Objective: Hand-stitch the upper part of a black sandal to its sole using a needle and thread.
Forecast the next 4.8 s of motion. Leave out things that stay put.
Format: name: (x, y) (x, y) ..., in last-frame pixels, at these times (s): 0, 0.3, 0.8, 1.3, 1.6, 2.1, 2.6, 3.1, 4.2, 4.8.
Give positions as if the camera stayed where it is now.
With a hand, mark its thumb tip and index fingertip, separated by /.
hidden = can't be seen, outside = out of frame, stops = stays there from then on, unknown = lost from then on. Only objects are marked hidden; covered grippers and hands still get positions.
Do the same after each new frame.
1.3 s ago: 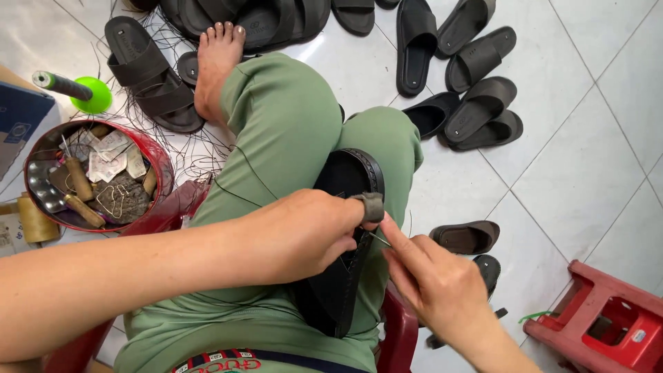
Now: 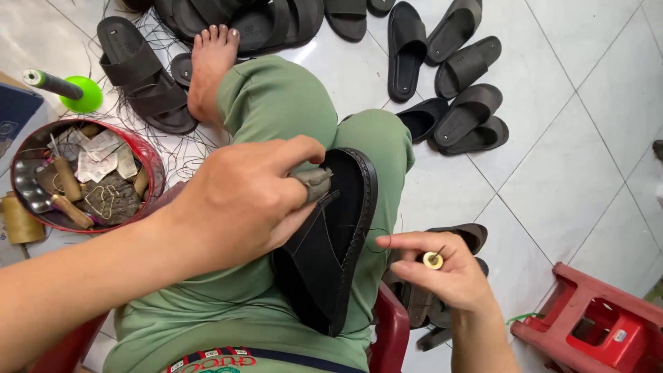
black sandal with stitched sole: (329, 243) (329, 243) (329, 243) (329, 243) (329, 243) (329, 243) (314, 234) (331, 260) (331, 242) (331, 242)
stitching awl with wooden handle: (433, 260) (391, 246) (509, 236) (410, 230) (489, 217) (385, 234) (374, 227) (390, 242) (437, 258) (391, 238)
black sewing thread: (371, 231) (356, 222) (341, 229) (370, 129) (404, 219) (297, 151) (253, 100) (251, 158) (387, 233) (359, 217)
left hand: (319, 196)/(290, 197) (354, 214)/(340, 207) (278, 253)/(260, 250) (386, 81)/(369, 87) (352, 93)/(339, 86) (271, 61)/(262, 50) (361, 205)/(355, 166) (353, 229)/(340, 173) (318, 201)/(307, 193) (346, 209)/(315, 204)
right hand: (395, 264)/(381, 240) (357, 241)/(355, 228) (476, 225)/(479, 214) (379, 232)/(376, 237) (441, 220)/(440, 219) (395, 253)/(376, 220) (378, 247)/(369, 223) (380, 247)/(383, 233) (408, 260)/(403, 254) (364, 230)/(366, 215)

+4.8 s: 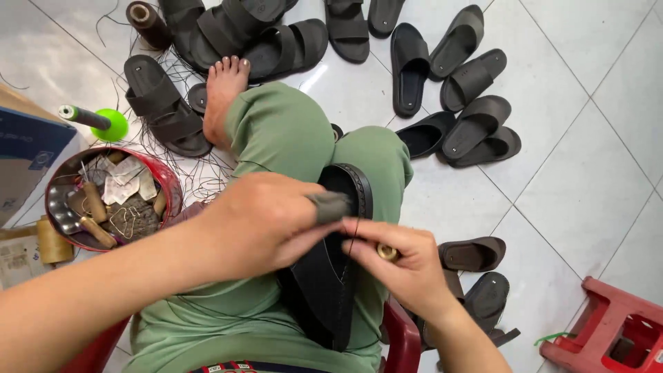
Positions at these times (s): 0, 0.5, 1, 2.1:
stitching awl with wooden handle: (387, 251) (491, 240) (415, 232) (380, 236)
black sewing thread: (354, 230) (355, 236) (362, 142) (204, 296)
left hand: (338, 222)/(308, 218) (301, 262)/(274, 259) (376, 94)/(360, 101) (348, 208)/(342, 168)
right hand: (361, 243)/(362, 228) (455, 240)/(458, 218) (382, 235)/(380, 239) (391, 255)/(370, 222)

